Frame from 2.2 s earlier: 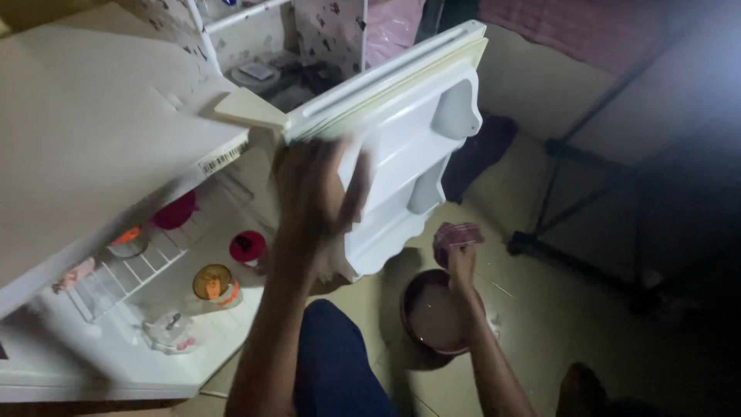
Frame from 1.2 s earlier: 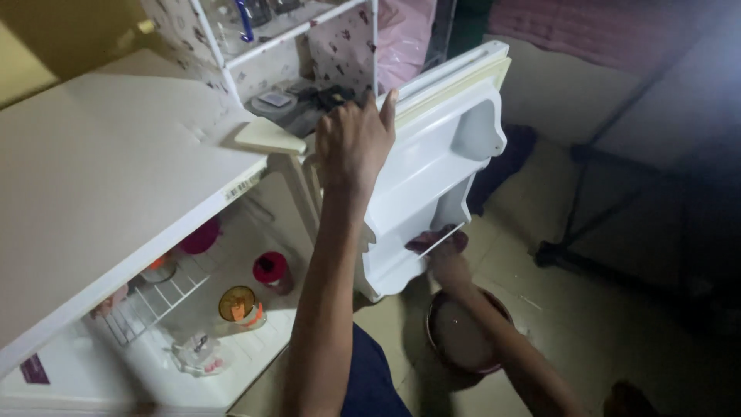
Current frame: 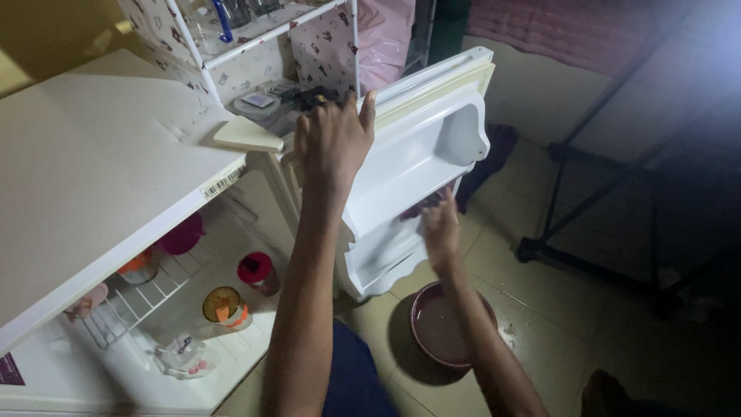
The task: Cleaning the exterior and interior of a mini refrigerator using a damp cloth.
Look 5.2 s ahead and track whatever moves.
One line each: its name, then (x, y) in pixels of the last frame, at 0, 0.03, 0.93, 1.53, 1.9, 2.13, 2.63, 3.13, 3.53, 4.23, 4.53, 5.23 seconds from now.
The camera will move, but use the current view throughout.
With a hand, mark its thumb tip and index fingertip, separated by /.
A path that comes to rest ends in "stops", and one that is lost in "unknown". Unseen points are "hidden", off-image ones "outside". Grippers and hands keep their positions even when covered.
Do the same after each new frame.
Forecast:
maroon cleaning cloth: (426, 204) (426, 205) (368, 256) (400, 229) (388, 214) (401, 212) (411, 199) (415, 221) (407, 198) (353, 258) (358, 260) (426, 165)
white mini fridge door: (399, 180) (400, 180) (402, 174) (399, 173) (402, 172) (400, 171) (404, 169) (414, 163) (407, 167) (404, 178) (403, 185) (398, 189)
right hand: (442, 208)/(437, 197) (431, 212)/(425, 201) (372, 236)/(380, 229) (403, 206)/(401, 211) (375, 215)/(372, 211) (374, 224)/(375, 225) (371, 215)/(384, 191) (406, 200)/(396, 207) (364, 222)/(378, 199) (361, 235)/(357, 231) (362, 259)/(356, 258) (412, 197)/(421, 172)

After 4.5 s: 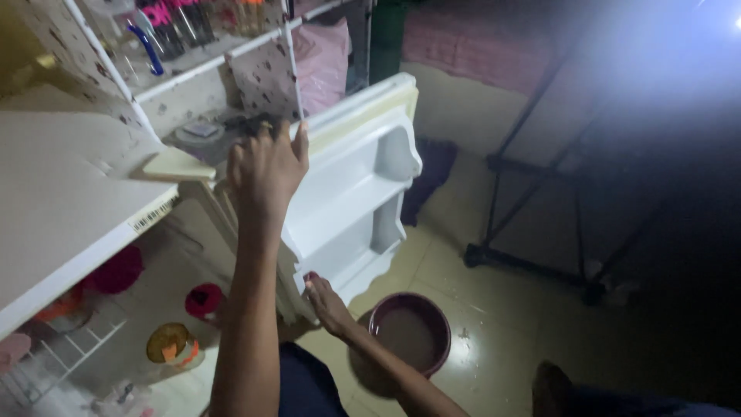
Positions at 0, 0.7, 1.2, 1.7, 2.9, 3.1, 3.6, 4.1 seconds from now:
maroon cleaning cloth: (309, 279) (362, 182) (296, 228) (286, 219) (434, 133) (439, 169) (415, 261) (415, 263)
left hand: (301, 126)/(280, 134) (303, 130)/(285, 139) (302, 131)/(285, 137) (307, 134)/(293, 137) (295, 133)/(285, 148) stops
right hand: (312, 278)/(308, 277) (352, 213)/(359, 189) (299, 259)/(293, 245) (298, 243)/(290, 225) (422, 153)/(428, 135) (437, 178)/(435, 161) (418, 239)/(407, 245) (427, 234)/(408, 255)

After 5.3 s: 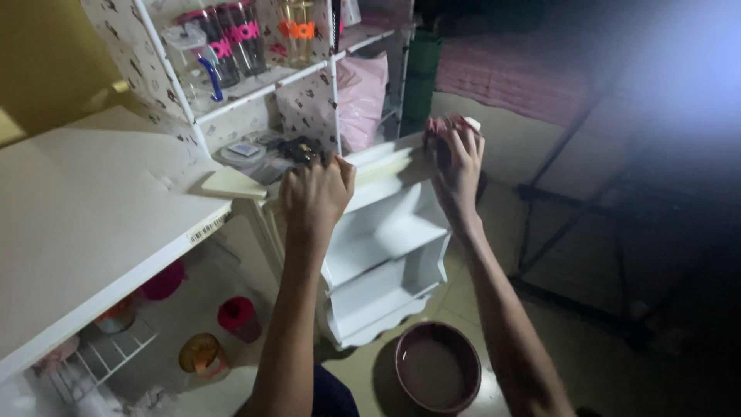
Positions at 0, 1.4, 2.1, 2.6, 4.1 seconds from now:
maroon cleaning cloth: (442, 129) (366, 153) (411, 109) (361, 165) (319, 210)
white mini fridge door: (380, 235) (373, 245) (366, 229) stops
left hand: (337, 158)/(328, 174) (269, 183)/(266, 184) stops
right hand: (436, 141)/(439, 129) (344, 182)/(340, 163) (404, 145)/(392, 128) (372, 195)/(364, 175) (324, 247)/(312, 226)

